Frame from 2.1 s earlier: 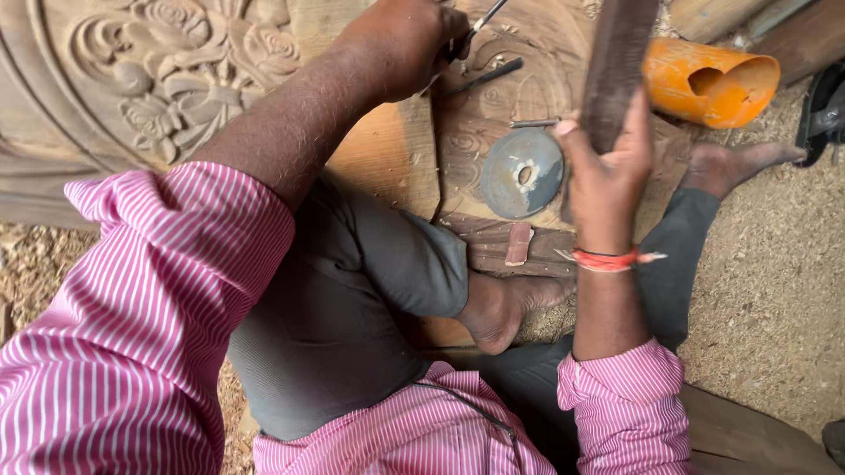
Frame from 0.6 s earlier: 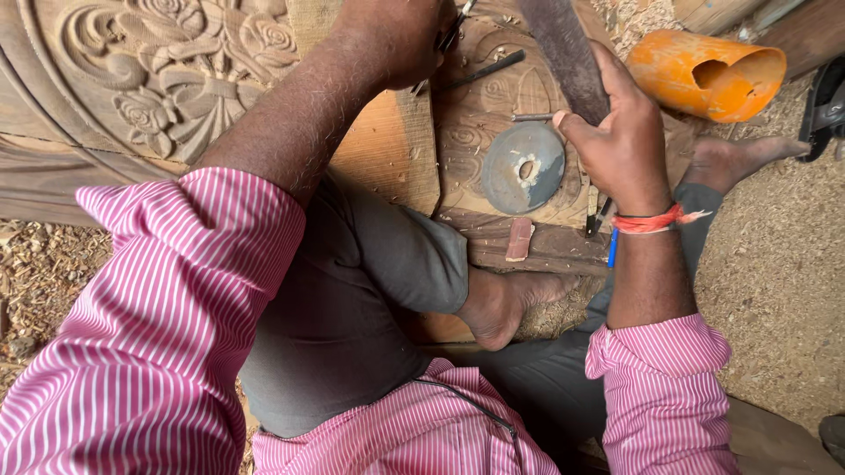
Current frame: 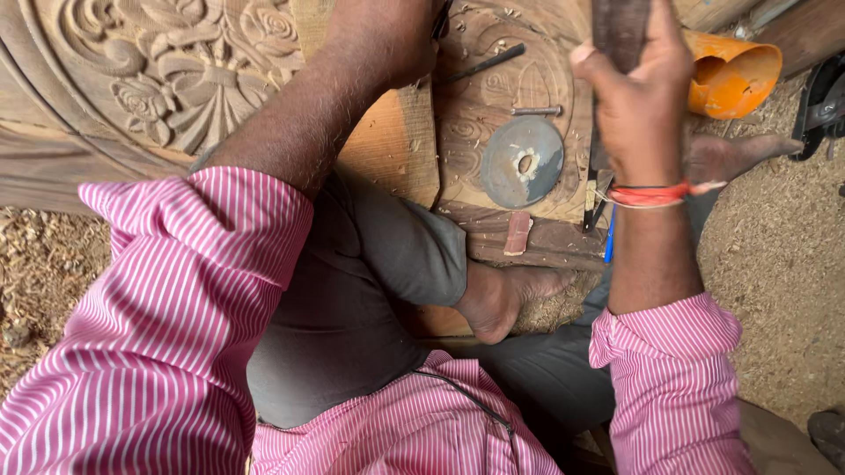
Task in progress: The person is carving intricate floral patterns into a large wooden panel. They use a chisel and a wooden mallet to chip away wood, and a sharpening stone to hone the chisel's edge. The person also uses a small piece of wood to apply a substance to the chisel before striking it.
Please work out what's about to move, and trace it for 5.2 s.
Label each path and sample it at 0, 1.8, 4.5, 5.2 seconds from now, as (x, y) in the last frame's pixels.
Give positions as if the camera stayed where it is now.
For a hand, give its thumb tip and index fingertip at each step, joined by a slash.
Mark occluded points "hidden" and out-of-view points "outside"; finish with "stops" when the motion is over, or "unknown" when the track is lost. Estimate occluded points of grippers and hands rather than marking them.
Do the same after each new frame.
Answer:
dark wooden bar mallet: (618, 29) (589, 175) hidden (555, 54)
left hand: (417, 39)/(423, 15) (398, 31)/(393, 33) (394, 42)/(400, 34) (408, 57)/(405, 44)
right hand: (565, 54)/outside (555, 218)/(567, 198) (556, 37)/(566, 37) (543, 95)/(564, 54)

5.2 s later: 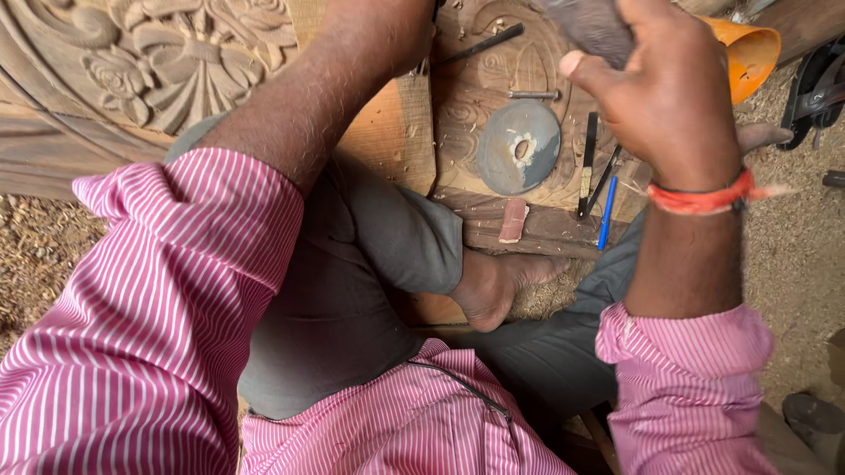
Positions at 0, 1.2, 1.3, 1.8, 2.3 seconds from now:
dark wooden bar mallet: (590, 24) (552, 93) (588, 116) (584, 225) (574, 178)
left hand: (419, 24)/(417, 10) (443, 39)/(436, 17) (441, 53)/(436, 39) outside unknown
right hand: (573, 70)/(600, 24) (542, 169)/(584, 102) (552, 192)/(578, 141) (559, 246)/(564, 234) (545, 214)/(551, 196)

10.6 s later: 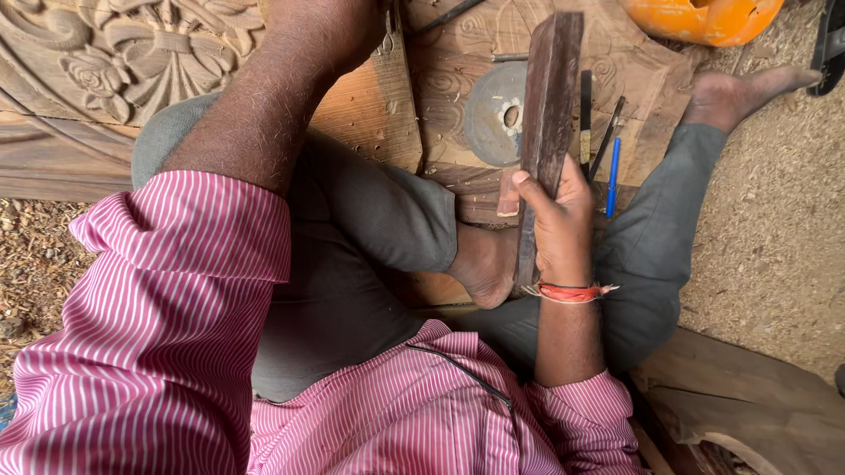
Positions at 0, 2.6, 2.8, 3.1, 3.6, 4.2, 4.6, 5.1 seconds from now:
dark wooden bar mallet: (547, 139) (590, 76) (560, 109) (587, 110) (538, 54) outside outside outside
right hand: (518, 174)/(526, 153) (544, 109)/(592, 64) (522, 147)/(556, 103) (537, 151)/(572, 104) (509, 139)/(574, 62) outside outside outside

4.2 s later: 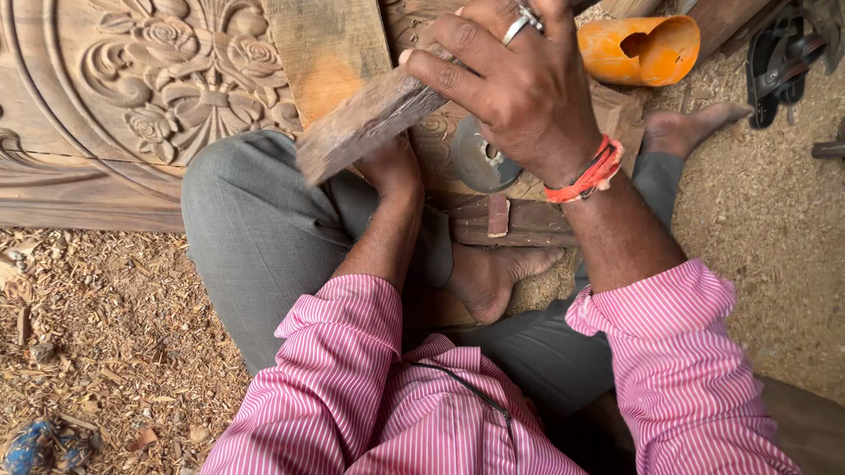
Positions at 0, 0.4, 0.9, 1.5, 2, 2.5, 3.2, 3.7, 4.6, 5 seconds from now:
dark wooden bar mallet: (416, 87) (408, 92) (411, 81) (453, 72) (602, 242) (608, 169) (597, 174) stops
small steel carving chisel: hidden hidden hidden hidden hidden (386, 113) (403, 91) (288, 48) (277, 39) outside
round grey sharpening stone: (483, 154) (483, 154) (483, 154) (483, 154) (483, 154) (483, 154) (507, 154) (504, 145) (380, 54) outside
short orange-stained wooden plank: (326, 59) (326, 59) (326, 59) (326, 59) (326, 59) (326, 59) (326, 59) (354, 72) (356, 29) outside
left hand: (391, 116)/(371, 105) (380, 122)/(376, 110) (386, 109)/(375, 104) (408, 95)/(402, 88) (329, 32)/outside (388, 131)/(395, 133) (420, 107)/(408, 104) (329, 54)/(313, 48) (322, 45)/(284, 42) outside
right hand: (456, 74)/(424, 66) (465, 69)/(429, 63) (457, 67)/(417, 62) (508, 75)/(477, 33) (581, 248)/(589, 240) (592, 206)/(639, 187) (445, 179)/(521, 132) (431, 175)/(511, 110) (381, 91)/(393, 104) outside

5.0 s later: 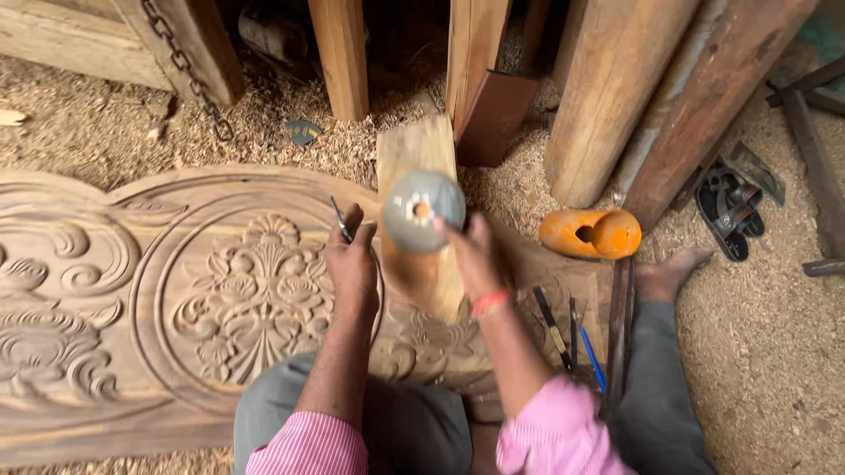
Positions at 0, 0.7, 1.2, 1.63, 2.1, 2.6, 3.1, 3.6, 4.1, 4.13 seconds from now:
small steel carving chisel: (343, 226) (365, 198) (367, 207) (326, 295) (137, 418) (160, 360) (172, 343) (206, 357) outside outside
round grey sharpening stone: (422, 211) (423, 80) (418, 213) stops
short orange-stained wooden plank: (422, 224) (420, 110) (408, 236) stops
left hand: (369, 226)/(359, 213) (382, 200)/(385, 192) (386, 207)/(388, 207) (343, 311)/(334, 297) (148, 429)/(137, 439) (157, 371)/(139, 384) (178, 345)/(169, 350) (217, 362)/(205, 356) outside outside
right hand: (441, 224)/(451, 217) (443, 116)/(445, 132) (498, 298)/(502, 286) (663, 450)/(665, 439) (517, 390)/(512, 383) (546, 382)/(549, 373) (590, 378)/(591, 376) (551, 416)/(554, 412) (670, 449)/(668, 436) (682, 453)/(680, 440)

